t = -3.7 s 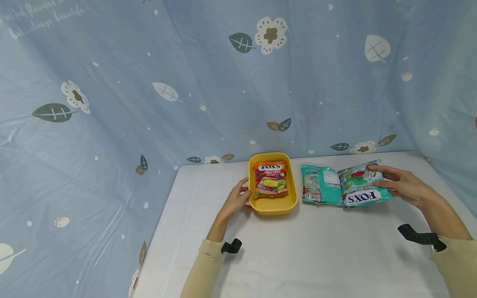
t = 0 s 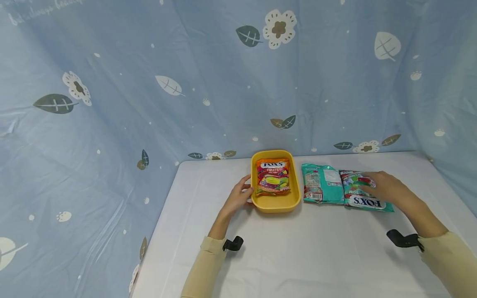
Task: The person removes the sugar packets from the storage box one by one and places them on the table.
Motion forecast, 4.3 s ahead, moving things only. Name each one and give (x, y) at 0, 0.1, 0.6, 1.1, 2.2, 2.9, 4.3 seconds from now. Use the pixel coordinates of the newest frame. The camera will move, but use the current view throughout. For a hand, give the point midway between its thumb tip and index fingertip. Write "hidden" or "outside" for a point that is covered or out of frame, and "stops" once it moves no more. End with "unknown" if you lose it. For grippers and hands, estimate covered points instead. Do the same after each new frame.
right hand: (365, 183) (361, 182) (353, 178) (344, 176) (330, 175) (319, 176) (306, 178)

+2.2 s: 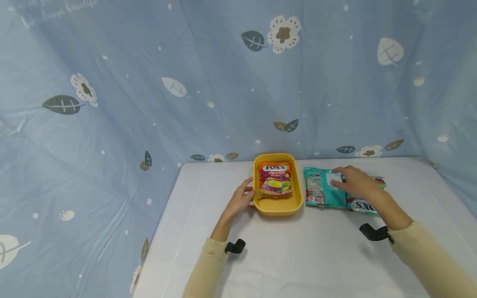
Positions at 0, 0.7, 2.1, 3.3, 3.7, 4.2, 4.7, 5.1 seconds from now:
right hand: (332, 178) (321, 180) (309, 181) (292, 183) (282, 182) (277, 180) (275, 181) (273, 177)

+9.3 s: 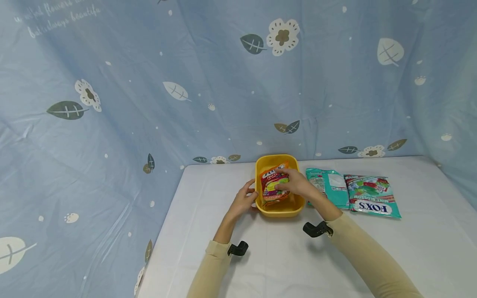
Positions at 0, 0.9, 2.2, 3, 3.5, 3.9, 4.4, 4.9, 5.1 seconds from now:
orange Fox's fruit candy packet: (277, 184) (280, 181) (290, 180) (295, 183) (300, 186) (302, 188) (308, 191) (314, 194) (315, 196)
right hand: (274, 179) (279, 176) (291, 176) (297, 178) (302, 180) (304, 183) (311, 187) (317, 189) (319, 191)

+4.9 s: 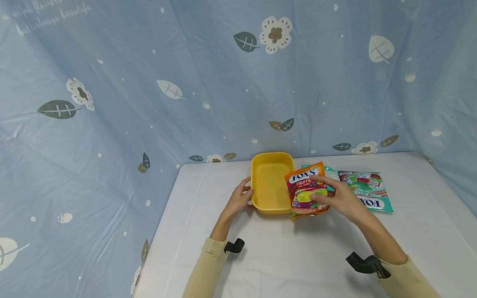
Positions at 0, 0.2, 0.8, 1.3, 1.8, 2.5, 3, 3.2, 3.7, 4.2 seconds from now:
orange Fox's fruit candy packet: (308, 190) (309, 193) (317, 200) (324, 204) (326, 209) (329, 216) (329, 219) stops
right hand: (311, 186) (314, 188) (324, 195) (332, 198) (334, 204) (337, 211) (337, 215) stops

